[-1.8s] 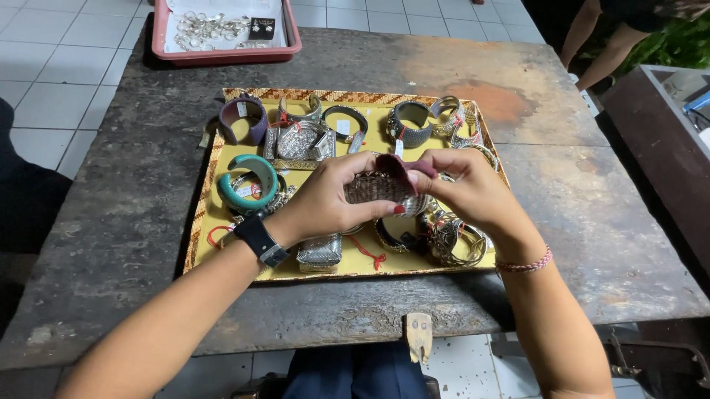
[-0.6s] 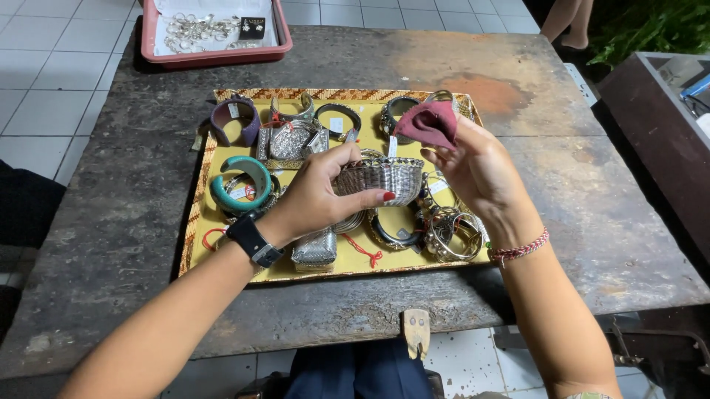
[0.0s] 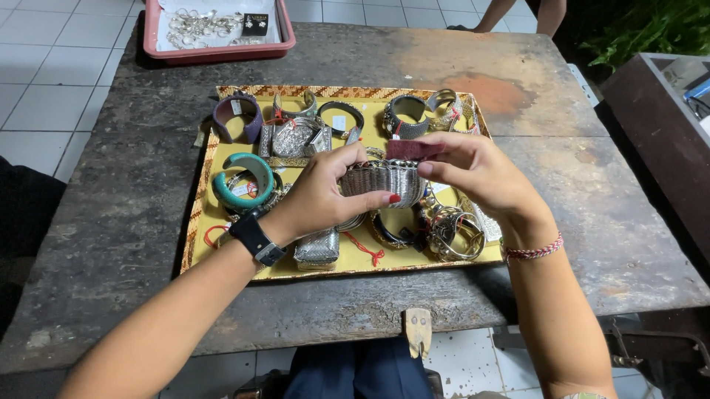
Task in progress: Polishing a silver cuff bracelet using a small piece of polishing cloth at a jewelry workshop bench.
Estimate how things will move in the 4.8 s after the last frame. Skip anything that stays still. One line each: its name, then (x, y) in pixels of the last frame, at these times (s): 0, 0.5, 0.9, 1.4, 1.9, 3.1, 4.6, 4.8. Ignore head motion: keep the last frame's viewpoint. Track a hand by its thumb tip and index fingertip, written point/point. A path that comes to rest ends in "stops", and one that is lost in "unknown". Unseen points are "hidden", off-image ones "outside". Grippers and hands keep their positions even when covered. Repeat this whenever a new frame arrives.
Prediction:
maroon polishing cloth: (410, 150) (406, 163) (409, 181) (416, 195) (421, 179) (417, 162) (418, 174) (420, 174)
left hand: (385, 193)/(365, 179) (388, 189)/(368, 178) (390, 197)/(369, 181) (394, 209)/(373, 189) (389, 197)/(374, 184) (381, 191)/(367, 180) stops
right hand: (415, 171)/(404, 149) (425, 149)/(407, 164) (411, 174)/(403, 161) (407, 186)/(406, 186) (414, 168)/(411, 169) (411, 169)/(408, 173) (408, 168)/(407, 175) (416, 176)/(409, 181)

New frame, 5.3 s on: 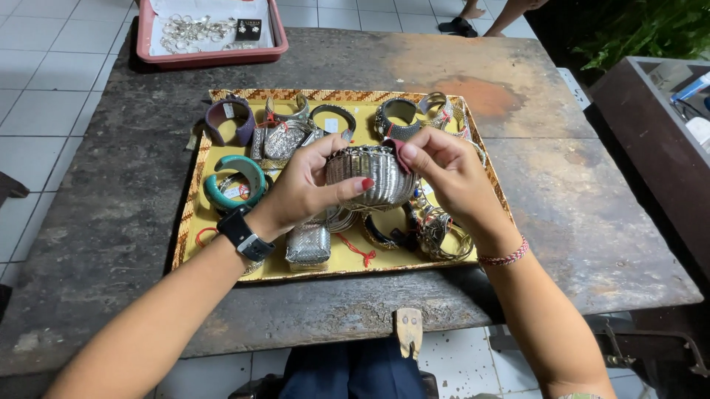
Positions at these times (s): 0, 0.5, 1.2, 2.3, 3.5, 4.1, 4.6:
woven silver cuff bracelet: (371, 176) (371, 175) (363, 190) (370, 196) stops
maroon polishing cloth: (399, 153) (412, 132) (390, 177) (392, 183) (405, 143) (390, 185) (400, 185)
left hand: (374, 184)/(362, 172) (366, 184)/(358, 171) (367, 196)/(345, 182) (378, 213)/(351, 183) (389, 215)/(358, 183) (391, 220)/(363, 185) (390, 221)/(361, 189)
right hand: (399, 148)/(395, 160) (429, 126)/(397, 126) (398, 181)/(389, 173) (399, 191)/(398, 195) (429, 139)/(410, 145) (384, 186)/(389, 183) (399, 187)/(399, 179)

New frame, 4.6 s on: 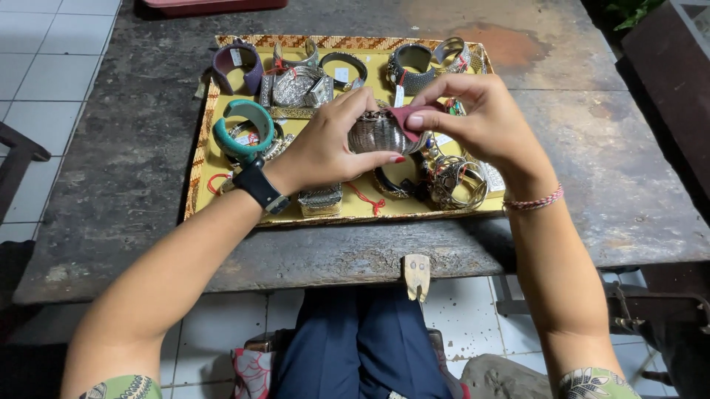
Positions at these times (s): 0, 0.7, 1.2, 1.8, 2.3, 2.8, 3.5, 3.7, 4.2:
woven silver cuff bracelet: (385, 132) (389, 124) (387, 137) (396, 137) (404, 159) (404, 157) (401, 147) (399, 143) (400, 138)
maroon polishing cloth: (410, 120) (415, 85) (411, 128) (430, 119) (450, 147) (448, 142) (444, 133) (441, 131) (414, 102)
left hand: (399, 159)/(369, 126) (395, 148)/(364, 121) (396, 163)/(375, 130) (396, 163)/(375, 133) (408, 187)/(382, 152) (414, 186)/(385, 149) (407, 179)/(382, 146) (408, 176)/(384, 142) (406, 165)/(379, 138)
right hand: (409, 121)/(409, 113) (429, 80)/(427, 87) (399, 120)/(403, 121) (422, 126)/(425, 115) (449, 165)/(444, 143) (439, 160)/(441, 142) (442, 149)/(440, 138) (431, 145)/(431, 134) (426, 97)/(421, 110)

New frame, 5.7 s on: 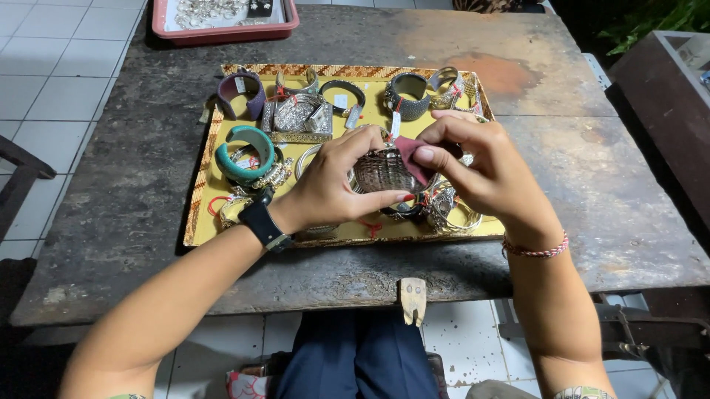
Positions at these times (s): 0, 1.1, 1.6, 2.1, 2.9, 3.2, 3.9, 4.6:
woven silver cuff bracelet: (392, 171) (392, 178) (392, 172) (394, 171) (393, 169) (389, 166) (376, 167) (380, 166)
maroon polishing cloth: (415, 158) (404, 171) (447, 173) (426, 159) (435, 162) (439, 161) (411, 161) (418, 157)
left hand: (404, 195)/(380, 166) (413, 202)/(383, 168) (400, 198)/(382, 165) (399, 193)/(374, 161) (390, 190)/(376, 161) (389, 189)/(371, 157) (394, 183)/(377, 152) (395, 183)/(374, 155)
right hand: (413, 155)/(416, 159) (400, 164)/(407, 168) (441, 184)/(436, 159) (427, 151)/(426, 164) (432, 153)/(432, 177) (432, 170)/(441, 174) (410, 153)/(405, 173) (409, 151)/(428, 166)

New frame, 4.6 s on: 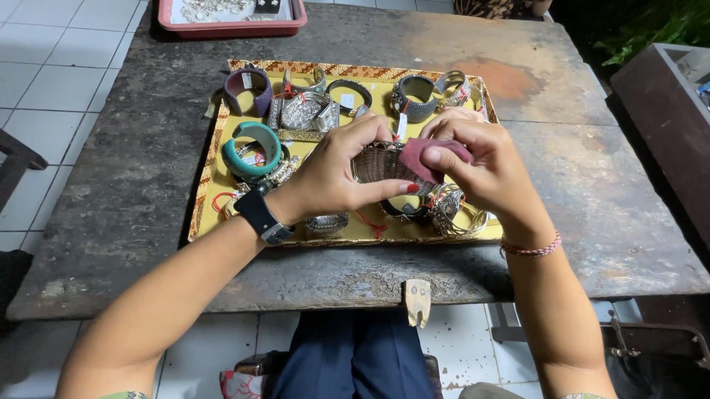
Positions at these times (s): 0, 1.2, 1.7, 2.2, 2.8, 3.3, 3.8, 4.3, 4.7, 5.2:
woven silver cuff bracelet: (392, 166) (401, 164) (401, 160) (398, 153) (394, 153) (394, 155) (388, 140) (384, 147) (388, 158) (390, 155)
maroon polishing cloth: (429, 158) (445, 123) (440, 109) (455, 105) (457, 111) (468, 114) (437, 119) (425, 151) (425, 160) (422, 149)
left hand: (407, 183)/(386, 155) (400, 175)/(383, 157) (397, 170)/(380, 154) (392, 161)/(370, 147) (393, 161)/(367, 147) (393, 164)/(370, 146) (381, 138)/(369, 127) (382, 145)/(366, 134) (390, 165)/(381, 148) (393, 163)/(381, 147)
right hand: (421, 152)/(438, 167) (453, 115)/(426, 135) (462, 95)/(435, 107) (461, 141)/(458, 57) (468, 102)/(449, 95) (481, 94)/(479, 73) (453, 127)/(435, 108) (437, 155)/(422, 125) (429, 151)/(420, 156) (427, 141)/(424, 148)

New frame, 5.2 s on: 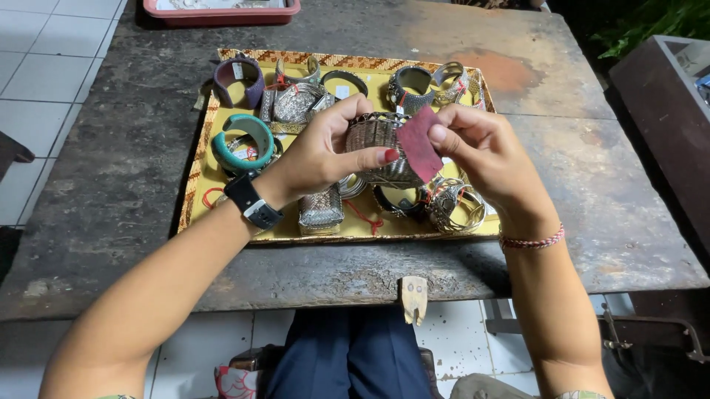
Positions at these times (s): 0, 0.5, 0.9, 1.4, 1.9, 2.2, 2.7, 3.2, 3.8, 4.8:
woven silver cuff bracelet: (387, 149) (386, 154) (387, 160) (391, 163) (389, 154) (390, 155) (391, 142) (377, 139) (378, 140) (384, 168)
maroon polishing cloth: (420, 143) (421, 155) (416, 157) (418, 158) (420, 141) (415, 131) (430, 118) (403, 140) (410, 136) (413, 163)
left hand: (391, 157)/(378, 140) (400, 171)/(385, 144) (405, 180)/(387, 154) (405, 182)/(388, 157) (394, 167)/(381, 149) (404, 163)/(388, 144) (396, 145)/(387, 129) (390, 144)/(381, 130) (392, 142)/(384, 126) (380, 117)/(370, 151)
right hand: (425, 134)/(423, 142) (432, 137)/(417, 140) (407, 146)/(412, 148) (414, 147)/(415, 152) (425, 135)/(413, 125) (427, 118)/(423, 127) (451, 110)/(439, 120) (405, 133)/(398, 103) (393, 168)/(402, 113) (388, 193)/(395, 169)

